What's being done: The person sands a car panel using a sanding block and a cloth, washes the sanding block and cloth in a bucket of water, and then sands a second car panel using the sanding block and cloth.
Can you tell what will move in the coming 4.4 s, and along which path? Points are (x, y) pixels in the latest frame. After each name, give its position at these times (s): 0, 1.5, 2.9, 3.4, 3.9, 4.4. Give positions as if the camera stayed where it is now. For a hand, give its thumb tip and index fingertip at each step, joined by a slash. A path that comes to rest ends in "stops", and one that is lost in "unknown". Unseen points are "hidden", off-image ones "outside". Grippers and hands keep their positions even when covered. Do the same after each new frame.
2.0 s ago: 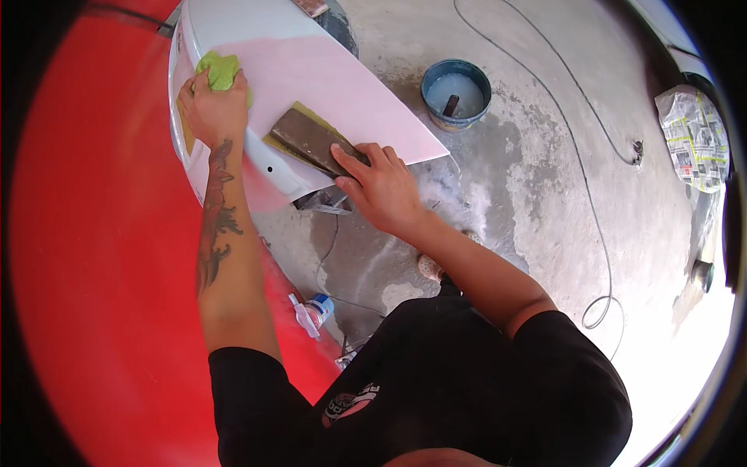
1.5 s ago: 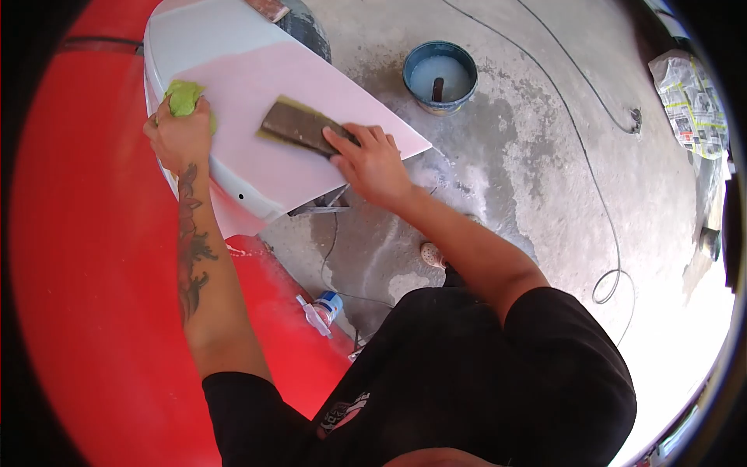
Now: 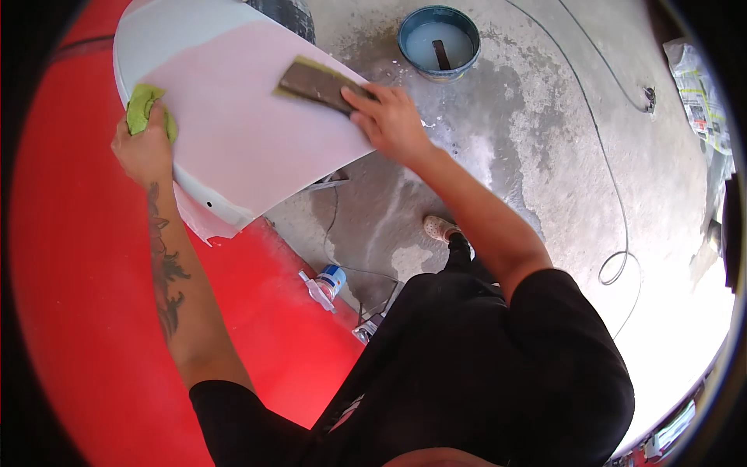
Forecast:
long dark sanding block with sandpaper: (329, 89) (230, 185) (194, 163) (213, 136) (252, 132) (273, 126)
green cloth: (147, 109) (135, 145) (136, 136) (132, 136) (153, 96) (155, 91)
left hand: (158, 101)/(132, 110) (123, 143)/(129, 153) (125, 136)/(133, 137) (132, 123)/(128, 134) (165, 97)/(144, 90) (167, 94)/(146, 90)
right hand: (356, 118)/(346, 93) (255, 217)/(230, 185) (238, 194)/(207, 168) (248, 167)/(226, 140) (284, 173)/(266, 139) (309, 165)/(289, 133)

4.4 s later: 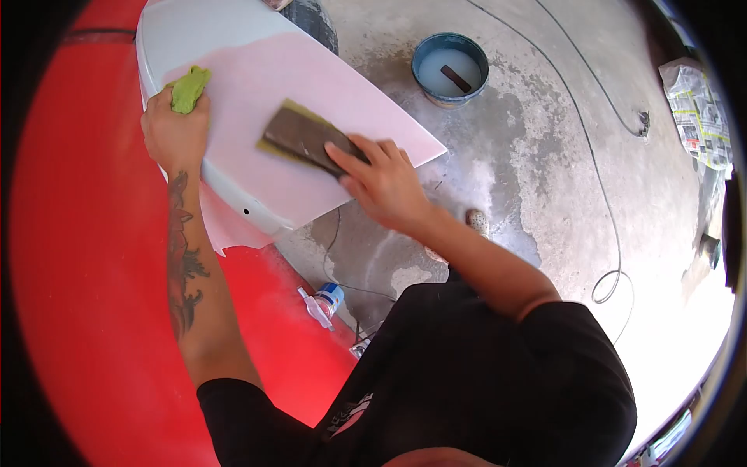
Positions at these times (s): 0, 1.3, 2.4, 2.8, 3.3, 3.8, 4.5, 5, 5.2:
long dark sanding block with sandpaper: (316, 142) (355, 84) (374, 87) (347, 117) (303, 91) (254, 86) (271, 175) (292, 173) (282, 79)
green cloth: (189, 89) (185, 87) (185, 86) (186, 86) (184, 88) (178, 90) (158, 100) stops
left hand: (202, 94)/(178, 86) (201, 91)/(177, 86) (201, 87)/(175, 84) (201, 88)/(176, 85) (199, 88)/(173, 85) (190, 86)/(166, 86) (169, 93)/(151, 103) stops
right hand: (349, 183)/(333, 151) (373, 109)/(372, 88) (387, 110)/(385, 87) (369, 146)/(359, 118) (320, 116)/(313, 91) (273, 114)/(268, 88) (300, 207)/(278, 173) (327, 198)/(303, 167) (300, 102)/(293, 77)

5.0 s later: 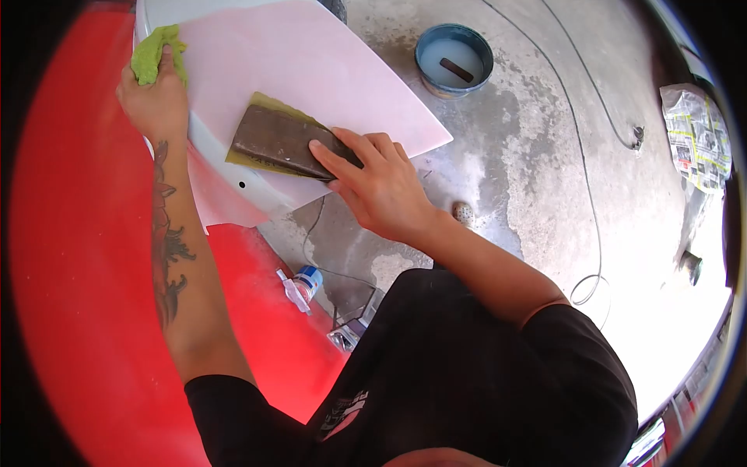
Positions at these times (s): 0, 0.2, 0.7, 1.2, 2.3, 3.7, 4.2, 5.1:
long dark sanding block with sandpaper: (298, 145) (293, 44) (304, 124) (308, 108) (340, 58) (414, 100) (425, 115) (389, 90)
right hand: (332, 176)/(312, 139) (309, 71)/(305, 43) (333, 168)/(324, 129) (334, 138)/(324, 103) (355, 88)/(353, 61) (422, 124)/(418, 98) (433, 136)/(431, 108) (407, 123)/(403, 94)

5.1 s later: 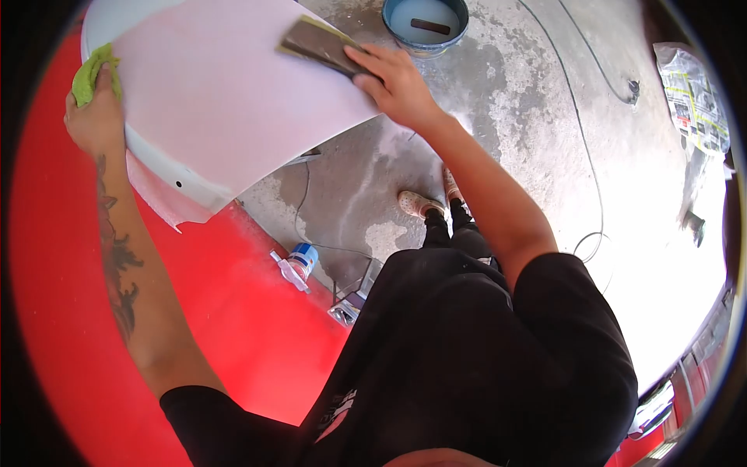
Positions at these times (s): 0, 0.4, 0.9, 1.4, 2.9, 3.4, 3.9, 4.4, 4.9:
long dark sanding block with sandpaper: (334, 51) (295, 9) (293, 7) (292, 5) (144, 54) (121, 62) (184, 24) (219, 10) (260, 12)
green cloth: (95, 74) (95, 72) (94, 71) (97, 69) (82, 96) (78, 118) (93, 75) (107, 59) (111, 60)
left hand: (107, 64)/(86, 77) (106, 62)/(88, 75) (107, 62)/(88, 76) (113, 60)/(93, 74) (78, 93)/(77, 97) (66, 121)/(70, 114) (99, 69)/(90, 80) (118, 59)/(101, 66) (119, 57)/(99, 65)
right hand: (360, 83)/(350, 53) (315, 28)/(311, 5) (304, 7)/outside (304, 16)/outside (160, 76)/(156, 49) (135, 79)/(135, 54) (206, 40)/(199, 17) (239, 30)/(235, 4) (278, 34)/(274, 11)

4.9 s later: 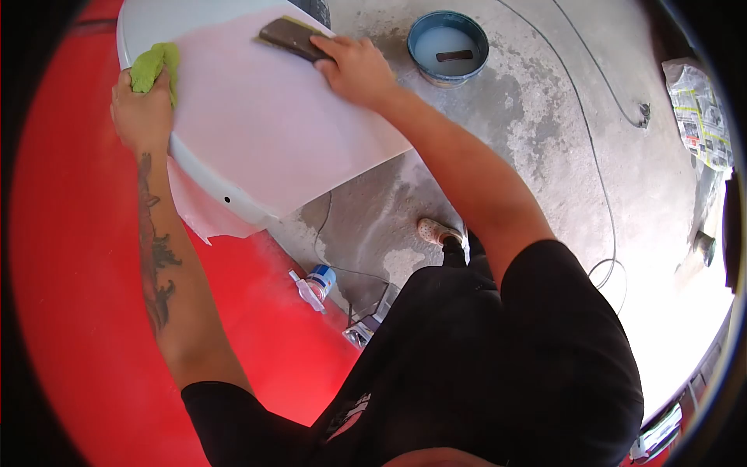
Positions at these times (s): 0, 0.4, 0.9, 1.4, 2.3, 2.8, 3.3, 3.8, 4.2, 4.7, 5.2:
long dark sanding block with sandpaper: (303, 42) (325, 101) (353, 92) (377, 85) (289, 80) (247, 75) (223, 92) (205, 99) (170, 62) (224, 35) (269, 30)
green cloth: (154, 68) (153, 67) (154, 66) (153, 66) (155, 64) (150, 66) (132, 81) (124, 96) (122, 108) (123, 100) (124, 92)
left hand: (163, 67)/(141, 70) (163, 66)/(141, 70) (163, 64)/(142, 69) (162, 65)/(142, 69) (165, 63)/(141, 67) (161, 65)/(144, 71) (133, 71)/(125, 79) (116, 95)/(114, 94) (115, 109)/(114, 110) (124, 90)/(118, 98) (135, 78)/(120, 95)
right hand: (320, 65)/(316, 42) (357, 137)/(343, 102) (380, 124)/(368, 94) (399, 117)/(389, 87) (321, 118)/(305, 82) (274, 107)/(261, 74) (252, 126)/(237, 91) (231, 133)/(217, 97) (183, 86)/(182, 61) (244, 62)/(238, 38) (284, 48)/(283, 26)

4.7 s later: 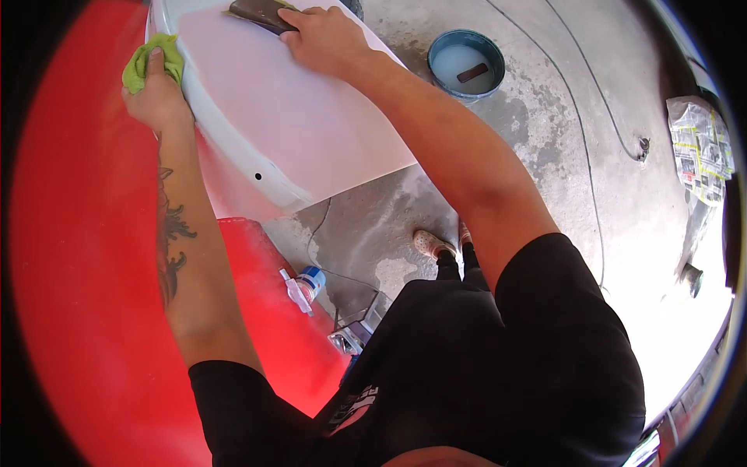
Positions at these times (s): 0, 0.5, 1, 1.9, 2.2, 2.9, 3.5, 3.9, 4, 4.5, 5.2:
long dark sanding block with sandpaper: (272, 15) (316, 21) (347, 24) (383, 76) (346, 50) (550, 177) (530, 180) (594, 200) (607, 225) (602, 250) (597, 228)
green cloth: (152, 61) (155, 51) (156, 53) (154, 56) (152, 56) (226, 48) (549, 204) (586, 212) (602, 233) (596, 257) (590, 232)
left hand: (156, 50)/(145, 59) (171, 39)/(149, 55) (172, 39)/(149, 54) (174, 42)/(154, 51) (168, 46)/(148, 56) (245, 71)/(223, 50) (547, 234)/(536, 177) (391, 126)/(360, 81) (359, 57)/(325, 26) (340, 41)/(301, 15) (407, 144)/(373, 101)
right hand: (288, 46)/(285, 21) (328, 41)/(329, 19) (361, 54)/(359, 31) (405, 107)/(396, 77) (357, 78)/(349, 51) (559, 180)/(550, 164) (541, 190)/(519, 174) (598, 225)/(589, 203) (609, 244)/(602, 222) (605, 272)/(601, 248) (609, 247)/(598, 223)

